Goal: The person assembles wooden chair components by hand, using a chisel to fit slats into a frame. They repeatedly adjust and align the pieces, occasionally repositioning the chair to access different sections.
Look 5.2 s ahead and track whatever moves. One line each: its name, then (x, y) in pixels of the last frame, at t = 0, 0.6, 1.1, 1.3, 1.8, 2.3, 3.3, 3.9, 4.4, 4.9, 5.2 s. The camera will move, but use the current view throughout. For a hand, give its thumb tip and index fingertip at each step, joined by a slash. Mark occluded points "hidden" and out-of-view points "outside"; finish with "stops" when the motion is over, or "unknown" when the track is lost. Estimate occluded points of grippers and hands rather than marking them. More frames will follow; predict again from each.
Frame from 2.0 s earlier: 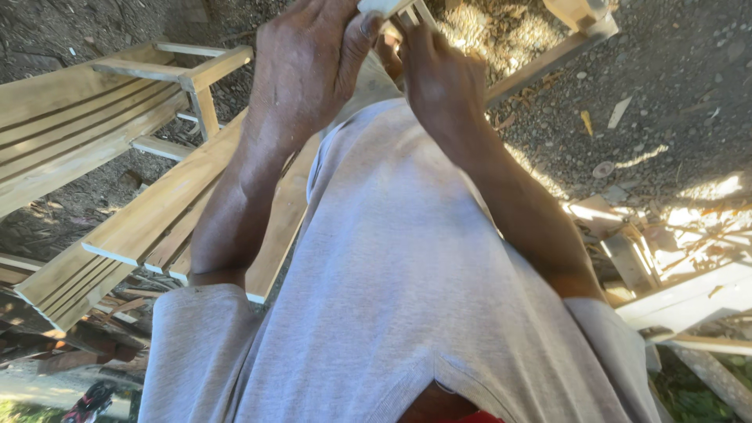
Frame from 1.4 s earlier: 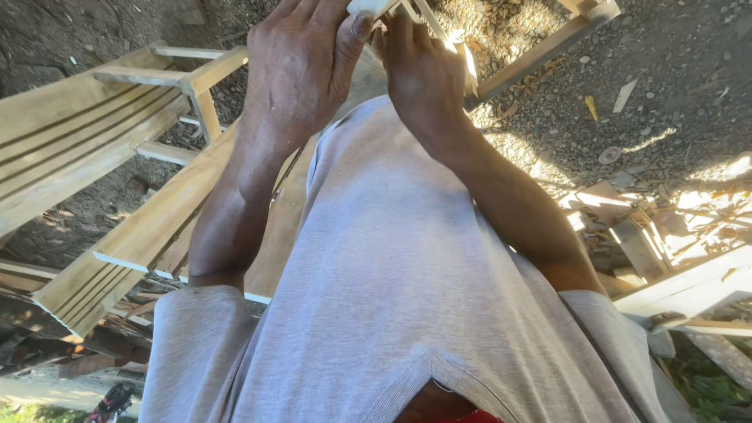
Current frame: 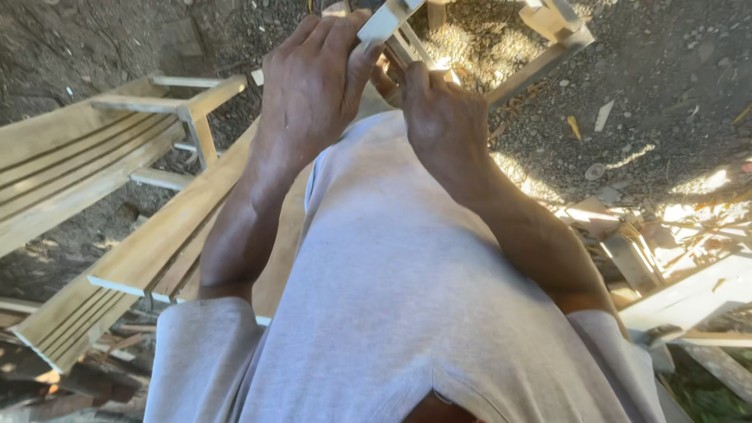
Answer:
chisel: (396, 58) (398, 39) hidden hidden hidden hidden (432, 21) (446, 36) (441, 55) (434, 34) (435, 23)
left hand: (372, 32)/outside (373, 41)/outside (378, 46)/(369, 21) (362, 33)/(350, 8) (366, 50)/(354, 27) (386, 41)/outside (399, 20)/outside (415, 57)/(404, 24) (461, 413)/(490, 402) (367, 81)/(354, 48) (389, 36)/(371, 1)
right hand: (392, 56)/(407, 54) (404, 55)/(414, 55) (393, 47)/(404, 33) (381, 46)/(397, 40) (377, 53)/(391, 31) (382, 16)/outside (421, 21)/(440, 23) (452, 56)/(462, 72) (448, 77)/(457, 81) (444, 57)/(454, 61) (436, 42)/(444, 47)

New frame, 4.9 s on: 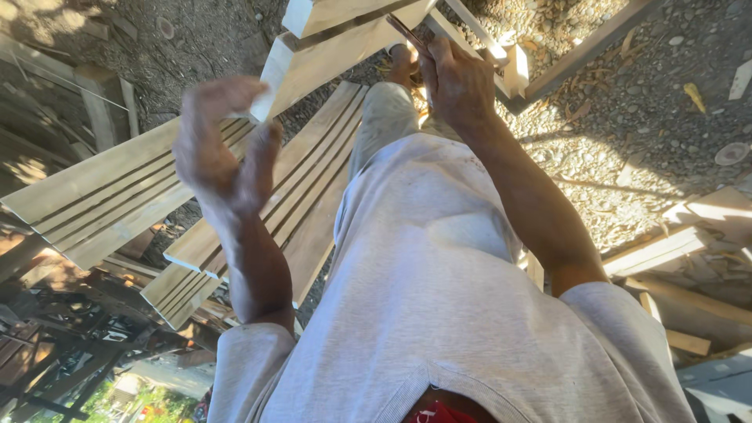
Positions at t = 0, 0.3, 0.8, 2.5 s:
chisel: (409, 35) (409, 23) (386, 34) hidden
left hand: (275, 120)/(257, 93) (323, 62)/(300, 34) (324, 47)/(300, 25) (320, 64)/(299, 50)
right hand: (424, 56)/(437, 57) (415, 41)/(425, 44) (400, 37)/(408, 24) (415, 32)/(417, 12)

